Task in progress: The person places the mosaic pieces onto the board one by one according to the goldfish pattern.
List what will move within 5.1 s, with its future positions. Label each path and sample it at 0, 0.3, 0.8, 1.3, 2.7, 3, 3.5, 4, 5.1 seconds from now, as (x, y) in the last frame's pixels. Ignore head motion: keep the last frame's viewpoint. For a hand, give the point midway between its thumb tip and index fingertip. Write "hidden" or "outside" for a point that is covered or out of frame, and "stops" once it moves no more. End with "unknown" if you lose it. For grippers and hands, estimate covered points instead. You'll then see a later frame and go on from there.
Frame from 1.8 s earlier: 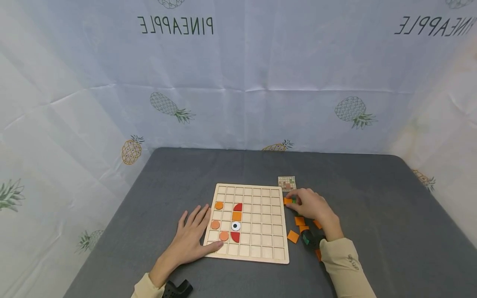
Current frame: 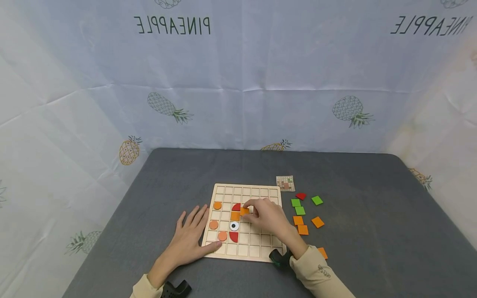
right hand: (243, 216) (241, 220) (243, 221) (243, 221) (270, 216) (286, 223) (292, 227) (292, 225) (291, 222)

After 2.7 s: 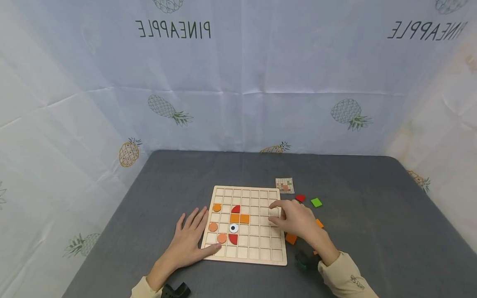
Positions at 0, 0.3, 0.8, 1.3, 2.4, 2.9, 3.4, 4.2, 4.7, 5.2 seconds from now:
orange square mosaic tile: (297, 222) (297, 222) (298, 222) (297, 221) (291, 218) (272, 211) (251, 214) (243, 226) stops
right hand: (270, 218) (285, 225) (291, 229) (291, 226) (290, 224) (271, 217) (249, 219) (241, 232) stops

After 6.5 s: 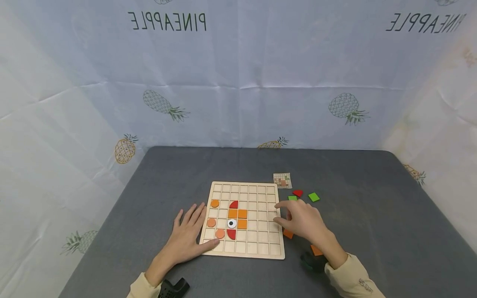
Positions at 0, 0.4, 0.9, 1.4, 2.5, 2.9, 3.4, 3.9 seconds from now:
orange square mosaic tile: (288, 233) (288, 233) (288, 232) (288, 231) (267, 217) (256, 217) (243, 229) (241, 233)
right hand: (276, 218) (283, 228) (286, 237) (286, 239) (267, 223) (254, 224) (241, 234) (240, 238)

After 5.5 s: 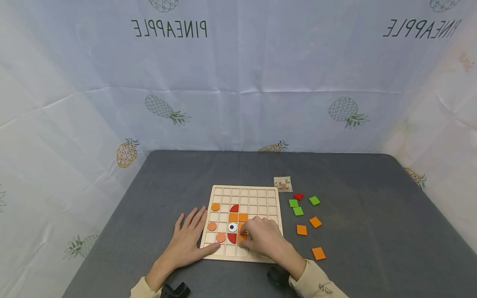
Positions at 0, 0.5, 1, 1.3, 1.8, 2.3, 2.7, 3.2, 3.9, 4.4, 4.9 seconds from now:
orange square mosaic tile: (302, 230) (302, 230) (302, 230) (302, 230) (302, 230) (302, 230) (302, 230) (301, 228) (296, 222) (281, 216) (262, 214)
right hand: (238, 245) (239, 245) (240, 243) (249, 236) (270, 229) (294, 227) (298, 233) (298, 234) (293, 229) (278, 221) (259, 220)

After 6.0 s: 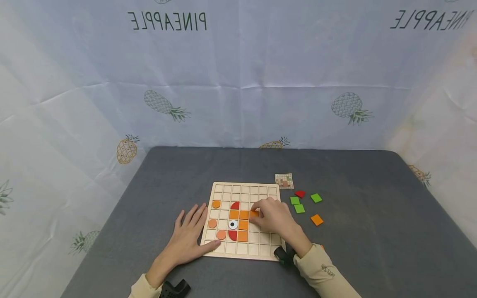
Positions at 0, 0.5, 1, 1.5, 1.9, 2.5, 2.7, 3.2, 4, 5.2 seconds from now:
orange square mosaic tile: (317, 220) (317, 220) (317, 220) (317, 220) (317, 220) (317, 220) (317, 220) (317, 220) (315, 219) (295, 208)
right hand: (250, 220) (250, 220) (251, 220) (253, 218) (261, 217) (280, 220) (291, 222) (313, 226) (316, 225) (296, 214)

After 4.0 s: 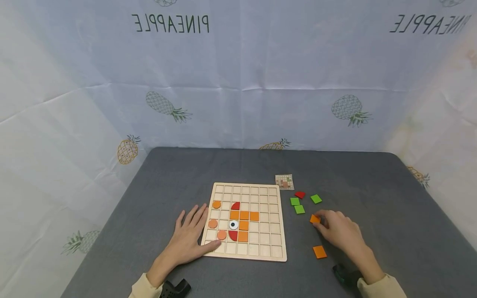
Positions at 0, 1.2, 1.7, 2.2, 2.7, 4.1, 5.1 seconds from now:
orange square mosaic tile: (315, 219) (295, 208) (285, 209) (271, 214) (258, 224) (254, 226) (254, 227)
right hand: (316, 226) (296, 214) (284, 215) (271, 221) (256, 229) (252, 233) (265, 230)

